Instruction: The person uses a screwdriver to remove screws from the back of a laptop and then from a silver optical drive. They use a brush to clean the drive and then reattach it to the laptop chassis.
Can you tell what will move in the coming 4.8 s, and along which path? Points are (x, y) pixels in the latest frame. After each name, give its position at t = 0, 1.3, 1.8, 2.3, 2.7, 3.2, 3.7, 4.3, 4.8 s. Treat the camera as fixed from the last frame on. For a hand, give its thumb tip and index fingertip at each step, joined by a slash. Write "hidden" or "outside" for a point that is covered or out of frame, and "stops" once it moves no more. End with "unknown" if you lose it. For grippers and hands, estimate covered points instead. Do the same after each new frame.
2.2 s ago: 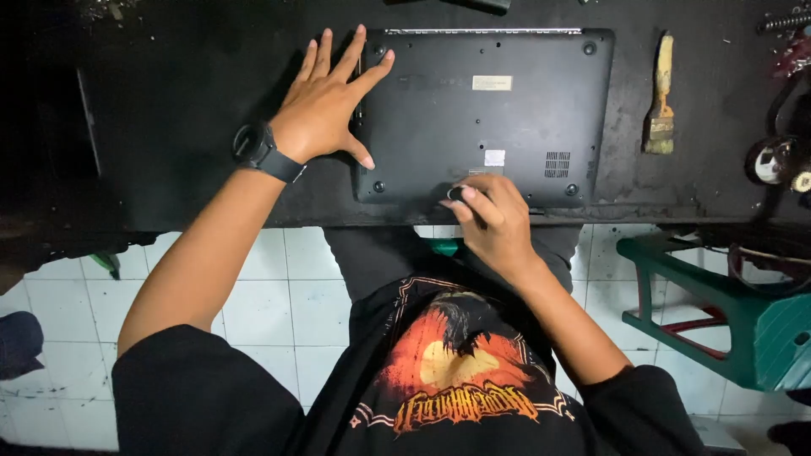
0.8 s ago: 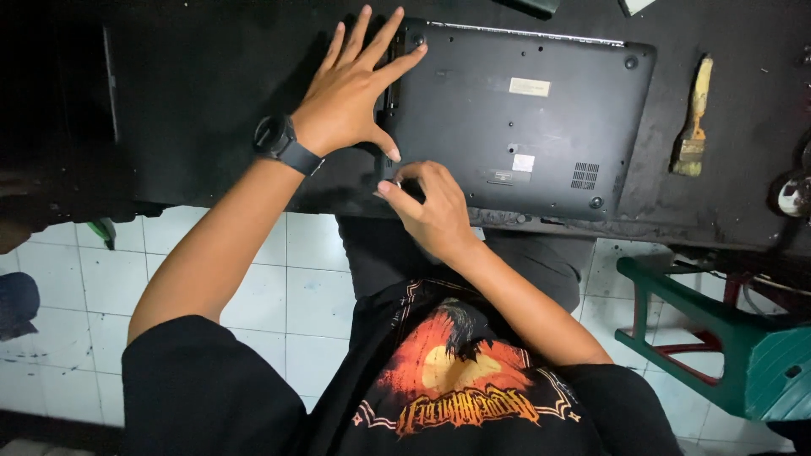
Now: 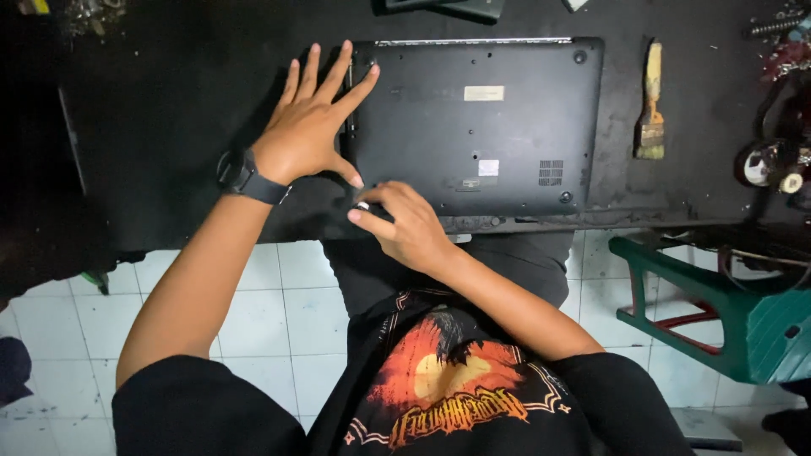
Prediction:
black and silver screwdriver: (369, 208) (497, 162) (502, 157) (663, 155) (647, 146) (634, 144) (636, 142) (678, 119) (639, 15)
right hand: (379, 205)/(351, 211) (486, 164)/(512, 159) (487, 160)/(522, 149) (629, 155)/(716, 154) (605, 144)/(692, 143) (612, 156)/(665, 140) (612, 153)/(667, 137) (635, 119)/(743, 112) (607, 25)/outside

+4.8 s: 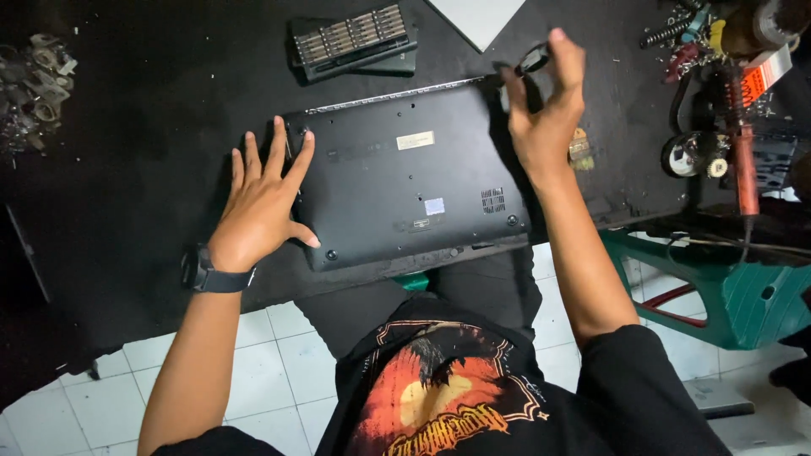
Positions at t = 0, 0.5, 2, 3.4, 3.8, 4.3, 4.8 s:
black and silver screwdriver: (530, 61) (530, 57) (416, 90) (425, 203) (424, 200) (425, 202) (355, 180)
right hand: (508, 69)/(558, 36) (520, 74)/(552, 32) (403, 101)/(422, 68) (417, 208)/(420, 202) (416, 203)/(422, 199) (410, 205)/(418, 197) (340, 200)/(368, 159)

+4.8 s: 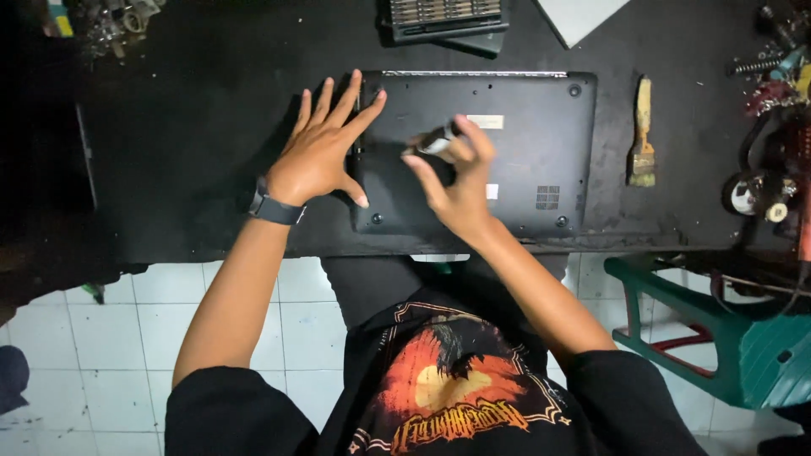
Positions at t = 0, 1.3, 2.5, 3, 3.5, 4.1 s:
black and silver screwdriver: (433, 141) (361, 161) (413, 72) (414, 82) (410, 75) (429, 39)
left hand: (360, 208)/(384, 93) (78, 118)/(34, 94) (93, 153)/(2, 136) (90, 151)/(11, 138) (89, 153)/(6, 138) (74, 118)/(36, 98)
right hand: (410, 159)/(456, 121) (364, 159)/(362, 147) (405, 82)/(423, 44) (422, 86)/(412, 57) (408, 79)/(415, 53) (404, 64)/(456, 8)

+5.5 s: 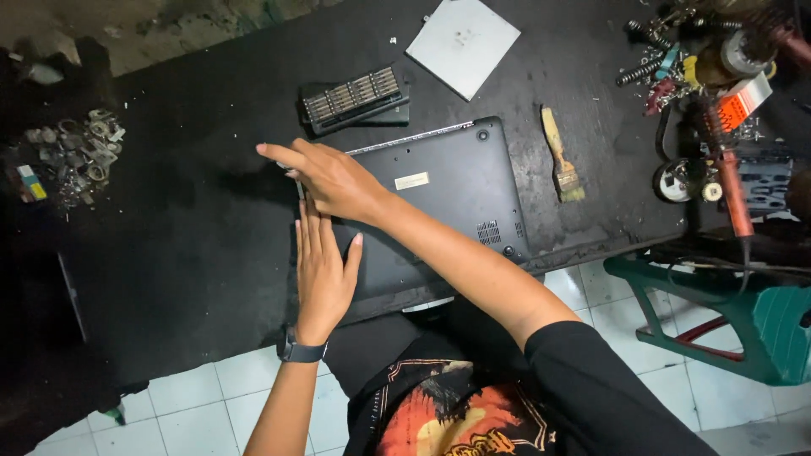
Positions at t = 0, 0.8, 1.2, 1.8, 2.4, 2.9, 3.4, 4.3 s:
black and silver screwdriver: (289, 168) outside outside outside (515, 13) (534, 118) (461, 188) (540, 219)
silver optical drive: (463, 47) (463, 47) (452, 50) (452, 50) (465, 56) (471, 192) (483, 274) (460, 240)
left hand: (358, 237)/(324, 198) (365, 240)/(318, 204) (367, 240)/(319, 203) (366, 239)/(320, 204) (367, 238)/(320, 202) (405, 246)/(385, 181) (494, 291)/(472, 262) (470, 243)/(446, 239)
right hand: (291, 172)/(260, 145) (456, 38)/(498, 1) (446, 74)/(498, 6) (443, 77)/(495, 5) (485, 13)/(519, 19) (528, 166)/(522, 156) (453, 224)/(437, 206) (504, 219)/(594, 217)

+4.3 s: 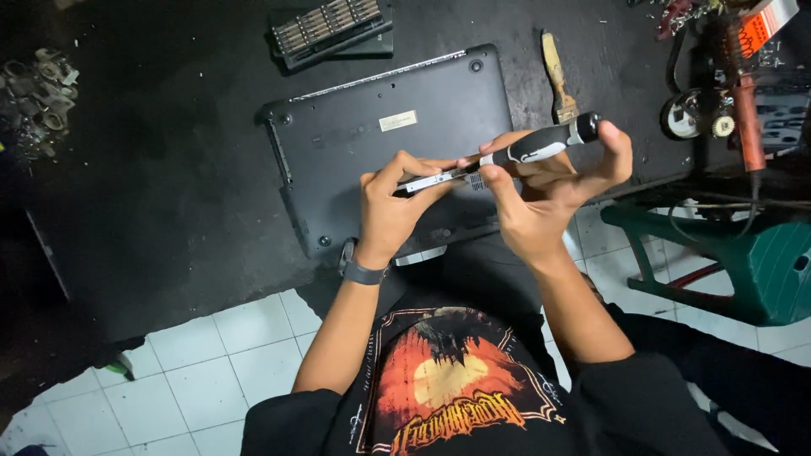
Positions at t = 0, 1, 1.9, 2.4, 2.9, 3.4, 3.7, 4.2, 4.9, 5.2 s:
black and silver screwdriver: (532, 147) (484, 174) (486, 164) (487, 165) (487, 166) (532, 122) (541, 63) (471, 100) (448, 100) (444, 105)
silver optical drive: (444, 177) (440, 178) (439, 176) (438, 174) (438, 173) (442, 172) (447, 171) (365, 188) (369, 194) (369, 194)
left hand: (457, 183)/(431, 179) (457, 178)/(438, 173) (455, 177)/(438, 172) (455, 179)/(433, 175) (453, 176)/(431, 174) (457, 180)/(433, 173) (454, 183)/(443, 168) (341, 169)/(335, 179) (356, 170)/(347, 177) (357, 170)/(348, 179)
right hand: (493, 152)/(593, 138) (460, 180)/(496, 163) (464, 175)/(513, 156) (455, 176)/(523, 160) (453, 172)/(528, 159) (486, 143)/(601, 93) (500, 77)/(579, 20) (445, 103)/(491, 90) (452, 120)/(417, 104) (456, 123)/(426, 83)

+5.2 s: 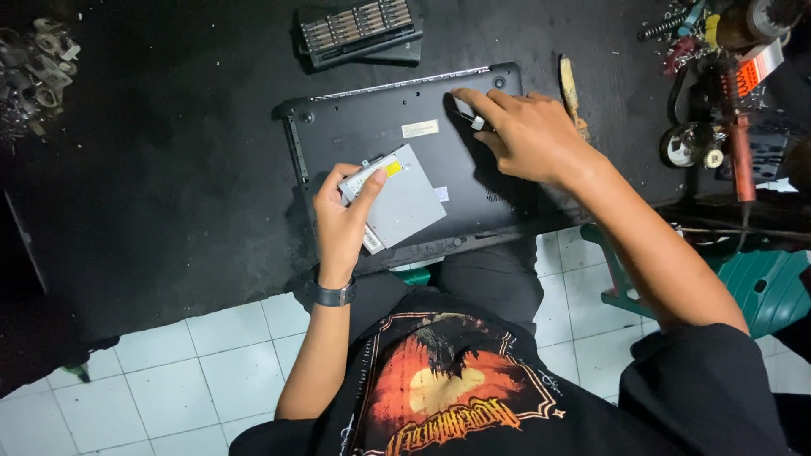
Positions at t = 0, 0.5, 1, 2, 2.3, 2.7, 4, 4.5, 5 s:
black and silver screwdriver: (474, 117) (533, 121) (602, 177) (546, 173) (530, 179) (487, 192) (501, 178) stops
silver optical drive: (395, 199) (396, 196) (449, 175) (458, 189) stops
left hand: (387, 174)/(374, 182) (385, 171)/(373, 179) (463, 180)/(445, 172) (475, 195)/(463, 187) (474, 195)/(465, 184) (470, 190)/(472, 176) (473, 186)/(468, 177) stops
right hand: (484, 135)/(458, 94) (535, 106)/(516, 97) (580, 183)/(569, 142) (511, 178)/(584, 142) (496, 187)/(575, 165) (470, 205)/(495, 183) (480, 190)/(522, 154) (479, 192)/(526, 157) (483, 192)/(527, 162)

